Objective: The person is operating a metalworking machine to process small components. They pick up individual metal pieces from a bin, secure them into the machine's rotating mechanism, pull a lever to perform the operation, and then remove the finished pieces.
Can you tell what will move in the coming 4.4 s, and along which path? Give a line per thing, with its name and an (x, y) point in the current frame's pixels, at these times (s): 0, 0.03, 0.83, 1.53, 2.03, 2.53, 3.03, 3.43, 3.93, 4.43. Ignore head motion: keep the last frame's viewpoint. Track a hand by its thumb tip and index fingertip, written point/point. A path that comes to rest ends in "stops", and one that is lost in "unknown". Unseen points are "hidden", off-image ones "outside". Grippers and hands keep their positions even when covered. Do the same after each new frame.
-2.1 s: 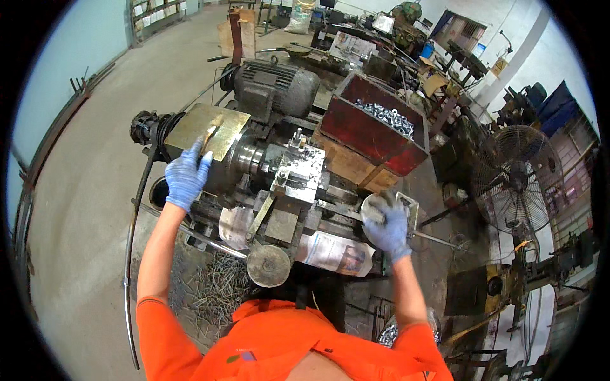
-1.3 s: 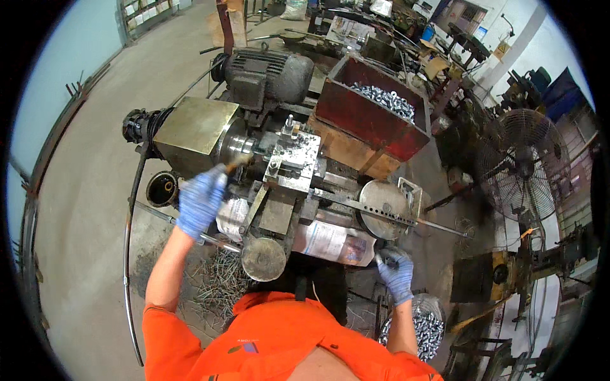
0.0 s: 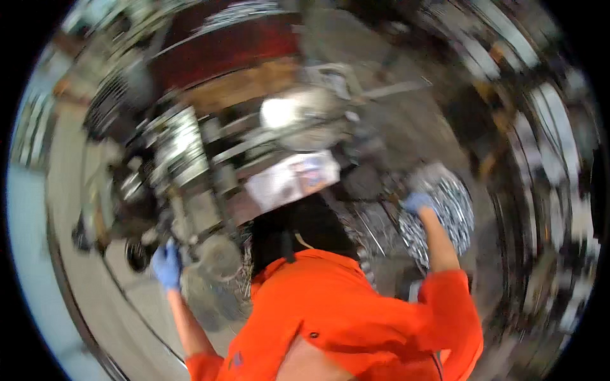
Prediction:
long black and chrome clamping lever: (133, 307) (133, 307) (133, 307) (133, 307) (133, 307) (133, 307) (148, 333) (152, 344) (122, 338) (125, 355)
small shiny metal workpiece: hidden hidden hidden (329, 169) (223, 216) hidden hidden hidden hidden hidden
left hand: (172, 241)/(175, 249) (172, 241)/(174, 248) (164, 248)/(161, 246) (181, 224)/(182, 217) (233, 218)/(235, 217) (139, 275)/(138, 265) (164, 332)/(163, 335) (173, 341)/(174, 346) (142, 347)/(143, 347) (184, 270)/(181, 272)
right hand: (393, 196)/(402, 188) (396, 197)/(407, 192) (393, 186)/(405, 186) (325, 204)/(327, 181) (239, 254)/(225, 236) (165, 229)/(161, 205) (149, 207)/(155, 183) (146, 211)/(149, 183) (146, 207)/(153, 182) (209, 150)/(217, 136)

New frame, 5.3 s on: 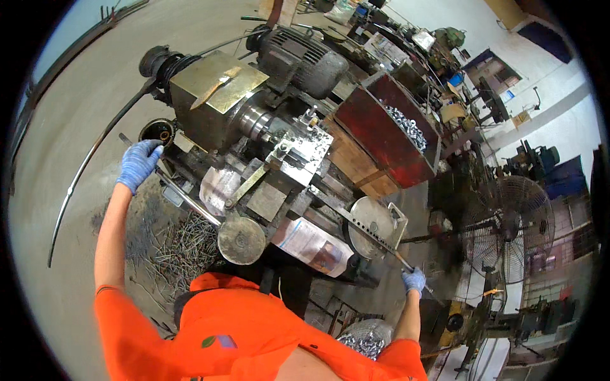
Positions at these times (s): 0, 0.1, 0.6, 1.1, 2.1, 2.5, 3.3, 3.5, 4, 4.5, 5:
steel feed lever with round disc: (402, 260) (398, 272) (383, 298) (381, 297) (380, 298) (378, 298) (377, 298) (376, 299) stops
left hand: (160, 149)/(158, 145) (169, 152)/(163, 150) stops
right hand: (402, 272)/(413, 271) (396, 282)/(406, 283) (380, 350)/(387, 354) (379, 349)/(384, 354) (376, 353)/(382, 355) (374, 353)/(380, 356) (371, 353)/(380, 358) (371, 355)/(378, 360) (369, 353)/(376, 360) (367, 351)/(378, 359) (364, 354)/(372, 361)

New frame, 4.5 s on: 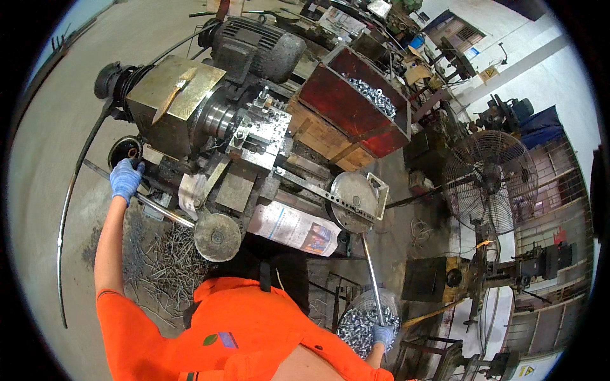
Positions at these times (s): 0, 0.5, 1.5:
steel feed lever with round disc: (372, 271) (371, 273) (394, 235)
right hand: (375, 322)/(387, 327) (373, 325)/(382, 330) (401, 240)/(413, 237)

